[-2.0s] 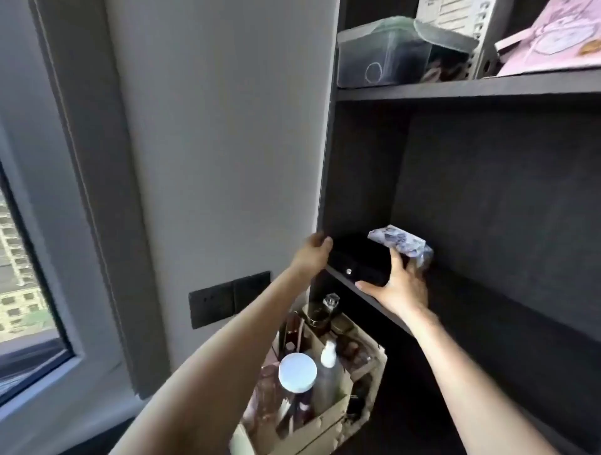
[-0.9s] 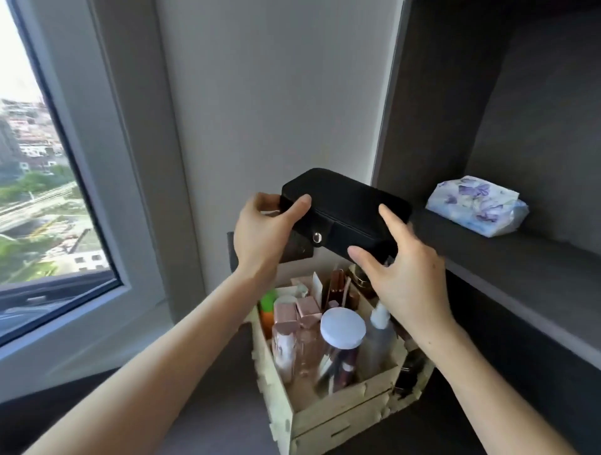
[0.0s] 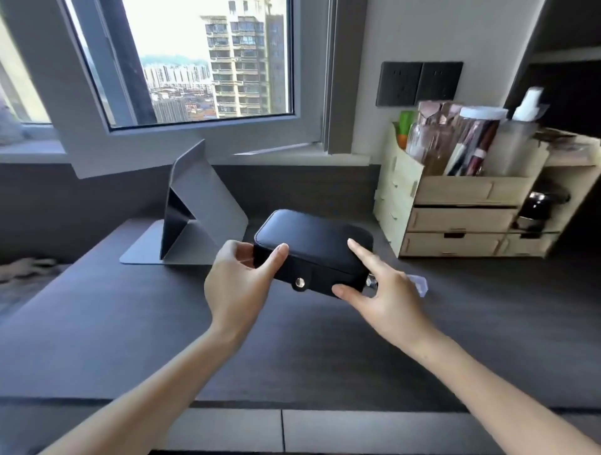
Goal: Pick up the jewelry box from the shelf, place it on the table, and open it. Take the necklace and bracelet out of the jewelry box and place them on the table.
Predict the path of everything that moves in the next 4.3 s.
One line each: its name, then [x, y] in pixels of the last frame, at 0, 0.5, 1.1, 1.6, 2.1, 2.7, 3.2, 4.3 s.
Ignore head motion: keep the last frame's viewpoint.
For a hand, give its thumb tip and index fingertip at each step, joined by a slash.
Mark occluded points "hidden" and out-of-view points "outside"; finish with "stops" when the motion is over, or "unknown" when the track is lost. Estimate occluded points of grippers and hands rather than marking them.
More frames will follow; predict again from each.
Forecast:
black jewelry box: [313, 251] [294, 287] [292, 285] [300, 283] [296, 244] [305, 220] [305, 214] [305, 214]
gold link chain bracelet: hidden hidden hidden [298, 286] [298, 286] [298, 286] hidden [294, 207]
left hand: [285, 242]/[263, 251] [273, 294]/[239, 297] [263, 262]/[277, 250] [273, 227]/[270, 215] [271, 195]/[266, 184] [279, 184]/[268, 180] [275, 213]/[280, 209] [294, 216]/[299, 215]
right hand: [332, 288]/[345, 236] [317, 318]/[323, 266] [326, 267]/[319, 247] [332, 264]/[343, 250] [339, 248]/[332, 252] [336, 220]/[335, 218] [300, 227]/[310, 224] [292, 194]/[295, 195]

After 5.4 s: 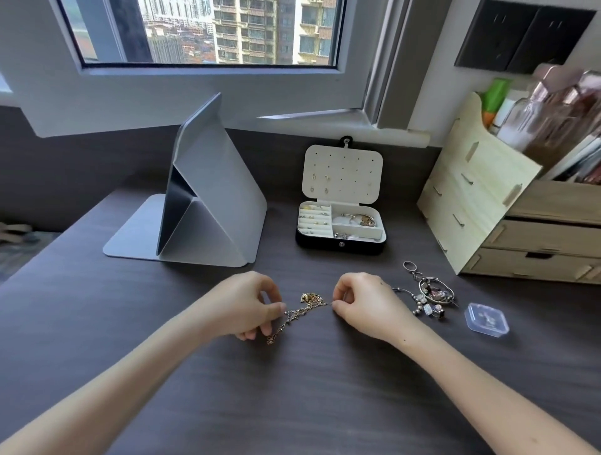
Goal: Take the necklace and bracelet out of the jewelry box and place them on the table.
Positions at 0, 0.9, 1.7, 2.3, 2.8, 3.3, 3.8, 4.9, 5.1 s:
thin bracelet with heart charm: [363, 220] [363, 220] [363, 221] [359, 222] [374, 209] [371, 296] [364, 303] [354, 290] [354, 290]
left hand: [286, 301]/[283, 307] [299, 296]/[300, 263] [328, 220]/[335, 216] [323, 215]/[331, 213] [347, 218]/[350, 212] [360, 289]/[358, 292] [344, 293]/[352, 287] [305, 227]/[324, 225] [304, 227]/[324, 227]
right hand: [333, 298]/[332, 300] [333, 316]/[308, 299] [361, 217]/[362, 216] [366, 221]/[366, 226] [372, 197]/[373, 200] [373, 290]/[374, 292] [366, 277]/[370, 282] [349, 221]/[348, 222] [335, 231]/[343, 230]

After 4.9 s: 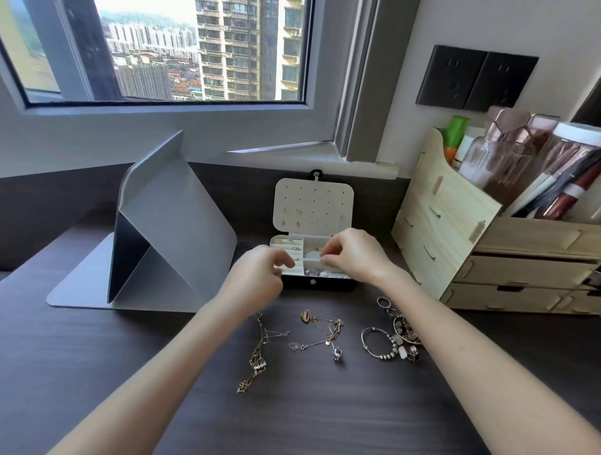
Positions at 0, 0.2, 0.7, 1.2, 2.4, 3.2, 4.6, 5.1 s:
silver necklace with large pendant: [313, 272] [311, 270] [309, 269] [319, 257] [140, 404] [123, 411] stops
tangled butterfly pendant necklace: hidden hidden hidden hidden hidden hidden [343, 261] [379, 338]
left hand: [273, 266]/[294, 263] [273, 265]/[294, 264] [270, 265]/[292, 266] [287, 259]/[303, 250] [122, 368]/[141, 364] [249, 299]/[282, 285] [319, 266]/[332, 253] [380, 351]/[388, 326]
right hand: [320, 257]/[320, 257] [307, 267]/[316, 265] [308, 270]/[318, 271] [323, 225]/[325, 236] [223, 336]/[226, 339] [358, 266]/[350, 265] [341, 255]/[348, 252] [377, 308]/[386, 303]

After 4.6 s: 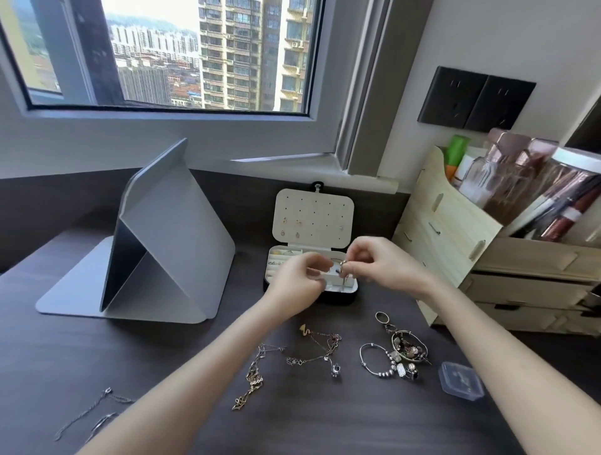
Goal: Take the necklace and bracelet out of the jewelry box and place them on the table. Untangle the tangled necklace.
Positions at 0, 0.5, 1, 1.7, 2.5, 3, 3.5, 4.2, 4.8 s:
tangled butterfly pendant necklace: [343, 274] [382, 357] outside outside [273, 452] outside outside outside [325, 447]
left hand: [318, 279]/[332, 266] [383, 371]/[391, 344] outside [281, 419]/outside outside [249, 443]/[250, 452] [247, 427]/[247, 434] [270, 411]/[277, 421] [284, 377]/[300, 375]
right hand: [341, 268]/[348, 265] [381, 327]/[390, 322] outside outside [262, 450]/[257, 436] [280, 411]/[277, 416] outside [322, 423]/[328, 436] [330, 404]/[338, 423]

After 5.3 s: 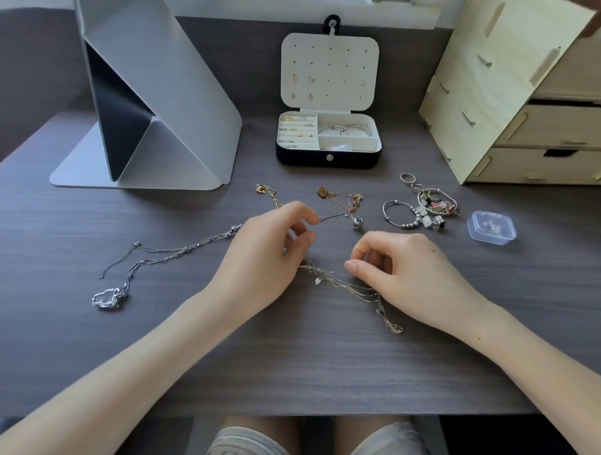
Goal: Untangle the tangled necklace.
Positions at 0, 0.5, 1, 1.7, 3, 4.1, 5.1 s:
tangled butterfly pendant necklace: [347, 286] [355, 282] [375, 294] [355, 303] [348, 294] stops
left hand: [310, 232]/[319, 223] [311, 237]/[320, 228] [342, 296]/[359, 287] [333, 326]/[344, 313] [302, 263]/[304, 271] [337, 233]/[336, 235] [285, 284]/[333, 279]
right hand: [346, 263]/[354, 269] [381, 291]/[388, 290] [389, 317]/[404, 319] [362, 290]/[362, 289] [344, 284]/[350, 285] [351, 282]/[353, 280] [336, 260]/[344, 261]

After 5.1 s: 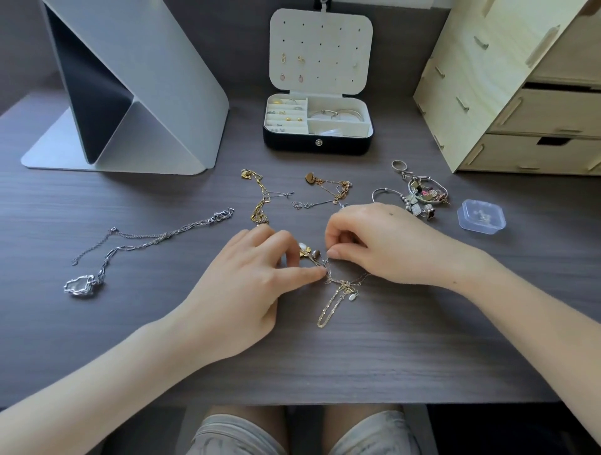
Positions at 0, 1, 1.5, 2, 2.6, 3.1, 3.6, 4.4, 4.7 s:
left hand: [267, 273]/[319, 268] [267, 282]/[312, 271] [277, 281]/[331, 277] [276, 282]/[324, 281] [274, 272]/[321, 271] [282, 277]/[317, 267] [279, 282]/[326, 275] [279, 275]/[319, 269] [279, 277]/[326, 274]
right hand: [322, 249]/[329, 250] [337, 282]/[344, 282] [329, 275]/[340, 278] [317, 270]/[339, 271] [320, 261]/[339, 264] [330, 292]/[343, 268] [329, 274]/[341, 268] [335, 270]/[341, 268] [330, 273]/[339, 269]

